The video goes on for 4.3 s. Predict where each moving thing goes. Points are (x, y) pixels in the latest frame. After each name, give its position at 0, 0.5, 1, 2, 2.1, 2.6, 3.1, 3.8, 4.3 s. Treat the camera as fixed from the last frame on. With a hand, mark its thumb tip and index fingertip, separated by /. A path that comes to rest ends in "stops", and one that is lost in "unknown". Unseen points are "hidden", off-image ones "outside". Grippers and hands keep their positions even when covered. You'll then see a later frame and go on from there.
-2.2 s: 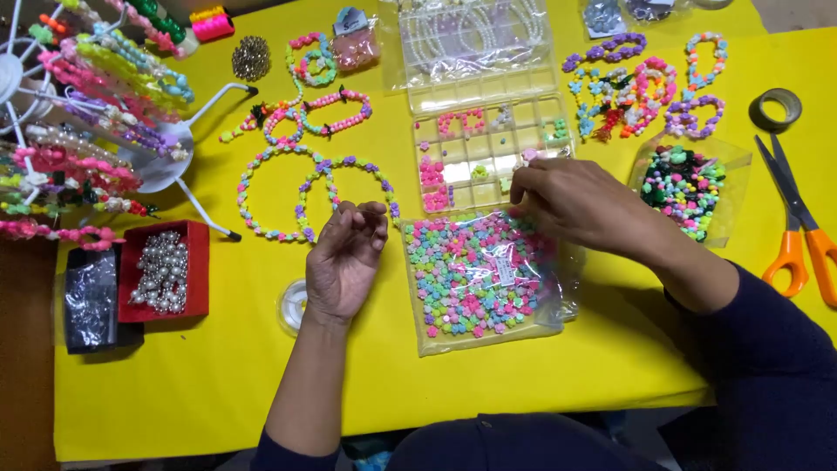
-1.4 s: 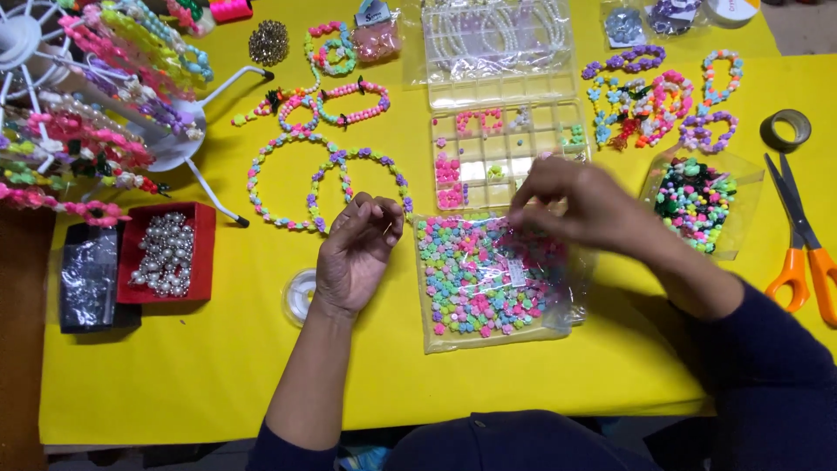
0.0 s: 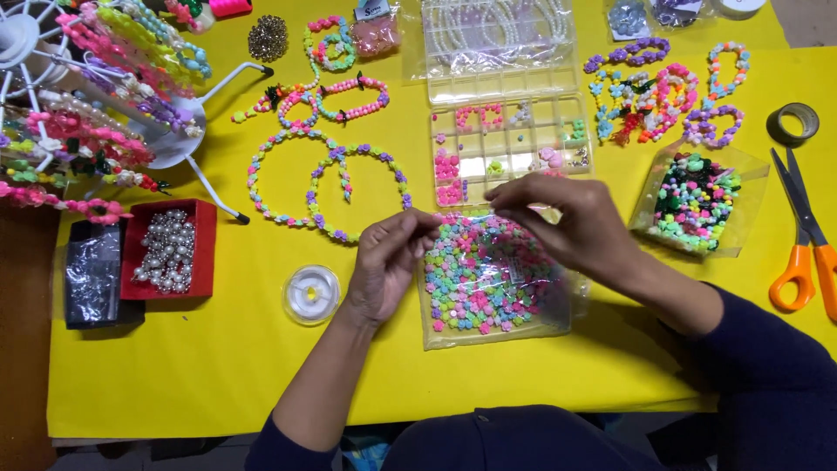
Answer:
clear beading thread with small beads: (451, 217) (464, 231) (464, 246) (459, 246) (462, 243) (462, 244) (464, 241) (471, 242) (472, 243)
left hand: (410, 217)/(432, 221) (420, 238)/(442, 191) (460, 255)/(445, 188) (469, 278)/(457, 206) (462, 267)/(446, 197) (459, 237)/(466, 229) (453, 234)/(451, 208) (471, 255)/(462, 242) (474, 252)/(477, 259)
right hand: (505, 208)/(492, 205) (494, 214)/(478, 205) (468, 241)/(461, 234) (464, 249)/(461, 243) (468, 245)/(465, 239) (465, 250)/(462, 246) (469, 264)/(468, 262) (479, 234)/(470, 218) (478, 237)/(471, 220)

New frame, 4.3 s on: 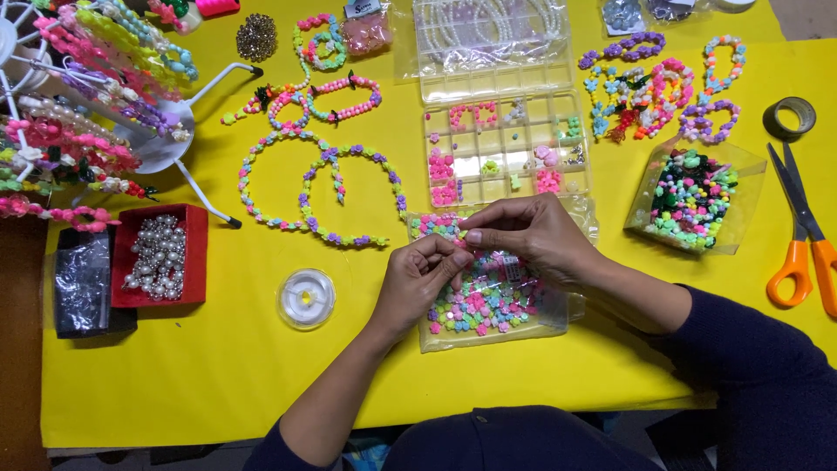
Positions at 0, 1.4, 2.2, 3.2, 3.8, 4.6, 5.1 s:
clear beading thread with small beads: (464, 246) (460, 247) (415, 220) (440, 227) (446, 224) (453, 224) (453, 226)
left hand: (467, 254)/(470, 262) (462, 251)/(462, 259) (398, 213)/(415, 210) (442, 242)/(441, 227) (446, 242)/(449, 229) (447, 243)/(454, 221) (445, 243)/(452, 229)
right hand: (471, 239)/(464, 222) (467, 250)/(455, 236) (441, 45)/(436, 57) outside/(603, 26) (468, 217)/(453, 217) unknown

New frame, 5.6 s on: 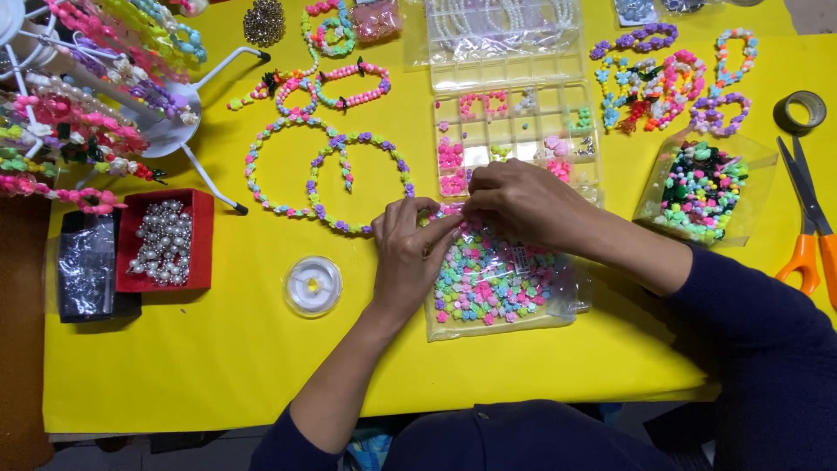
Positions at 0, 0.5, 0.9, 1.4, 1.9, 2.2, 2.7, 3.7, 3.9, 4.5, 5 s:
clear beading thread with small beads: (462, 213) (454, 207) (464, 235) (501, 277) (510, 264) (518, 253) (538, 130) (511, 107) stops
left hand: (455, 231)/(459, 221) (447, 224)/(450, 207) (474, 247)/(467, 224) (496, 279)/(501, 278) (515, 269)/(516, 265) (497, 258)/(495, 237) (537, 148)/(538, 124) (507, 109)/(509, 99) stops
right hand: (485, 211)/(470, 212) (481, 210)/(468, 208) (476, 232)/(481, 235) (574, 213)/(575, 215) (608, 121)/(617, 124) (597, 107)/(600, 113) (562, 102)/(552, 101) (587, 144)/(586, 149) (569, 178)/(578, 176) (576, 181)/(572, 175) (586, 181)/(577, 166)

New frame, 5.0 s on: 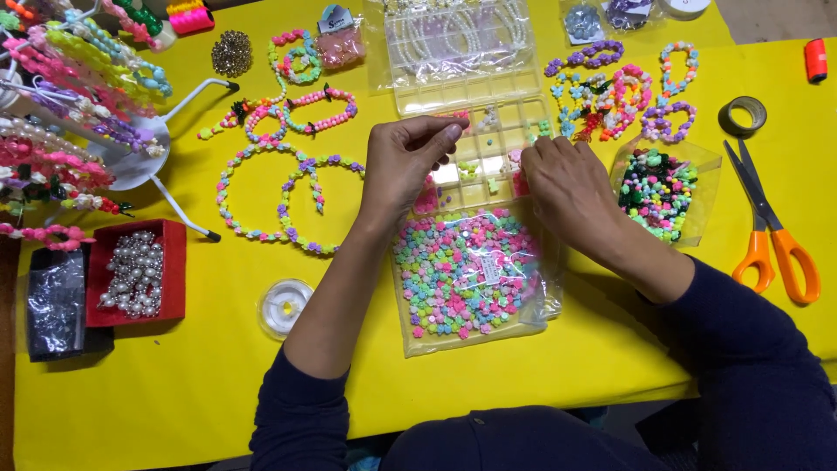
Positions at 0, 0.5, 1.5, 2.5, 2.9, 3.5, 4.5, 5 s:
clear beading thread with small beads: (464, 126) (476, 131) (480, 186) (451, 130) (465, 105) (464, 106) (443, 218) (441, 219)
left hand: (460, 126)/(462, 116) (474, 131)/(477, 116) (478, 186)/(465, 168) outside (651, 400)/(660, 390) outside (434, 212)/(445, 207) (444, 225)/(441, 214)
right hand: (548, 188)/(538, 174) (497, 171)/(486, 179) (488, 175)/(474, 178) (459, 129)/(456, 134) (470, 105)/(466, 104) (465, 104)/(462, 111) (447, 227)/(443, 233) (445, 214)/(436, 212)

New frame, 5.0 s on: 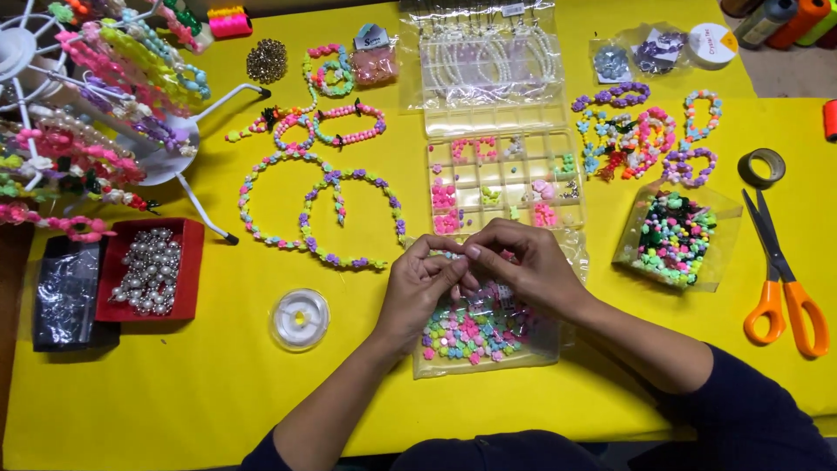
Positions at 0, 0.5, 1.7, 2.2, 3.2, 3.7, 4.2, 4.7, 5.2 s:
clear beading thread with small beads: (464, 254) (467, 255) (465, 256) (464, 259) (465, 263) (470, 266) (472, 261) (452, 242) (446, 248)
small pink bead: hidden hidden (488, 234) (488, 238) (487, 243) (485, 240) (473, 259) hidden hidden
left hand: (466, 261)/(463, 248) (467, 266)/(465, 241) (462, 261)/(465, 261) (462, 265)/(460, 272) (465, 269)/(463, 275) (472, 273)/(470, 276) (468, 265)/(467, 267) (436, 253)/(459, 245) (440, 250)/(451, 248)
right hand: (469, 250)/(460, 247) (473, 259)/(465, 261) (495, 240)/(487, 221) (493, 247)/(490, 229) (489, 254)/(491, 234) (487, 250)/(486, 232) (488, 260)/(485, 248) (476, 229)/(480, 216) (495, 164)/(499, 128)

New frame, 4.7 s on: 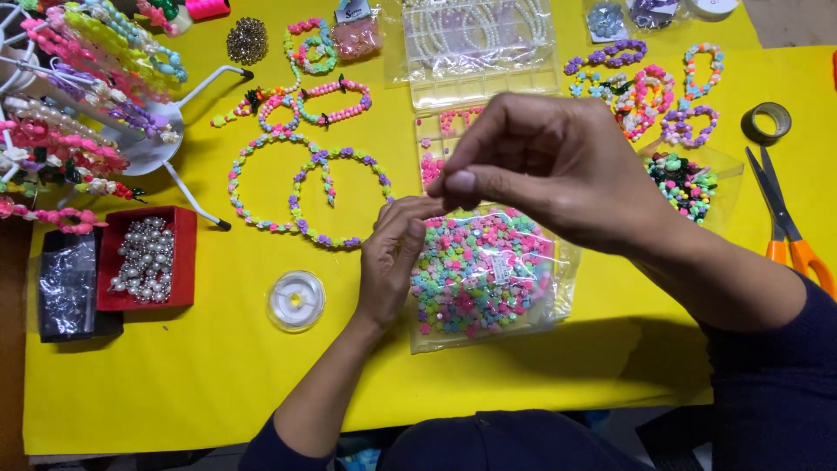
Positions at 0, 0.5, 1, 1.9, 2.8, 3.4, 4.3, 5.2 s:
clear beading thread with small beads: (433, 207) (434, 216) (424, 215) (456, 234) (462, 232) (468, 241) (465, 237) (469, 243)
left hand: (420, 221)/(446, 212) (427, 219)/(438, 216) (406, 205)/(419, 212) (448, 230)/(457, 229) (459, 235)/(465, 234) (468, 244)/(470, 243) (465, 237)/(468, 235) (468, 250)/(472, 242)
right hand: (450, 187)/(454, 174) (474, 123)/(476, 83) (511, 204)/(499, 196) (470, 291)/(455, 288) (558, 172)/(555, 168) (541, 182)/(543, 180) (522, 206)/(515, 198) (469, 243)/(465, 238)

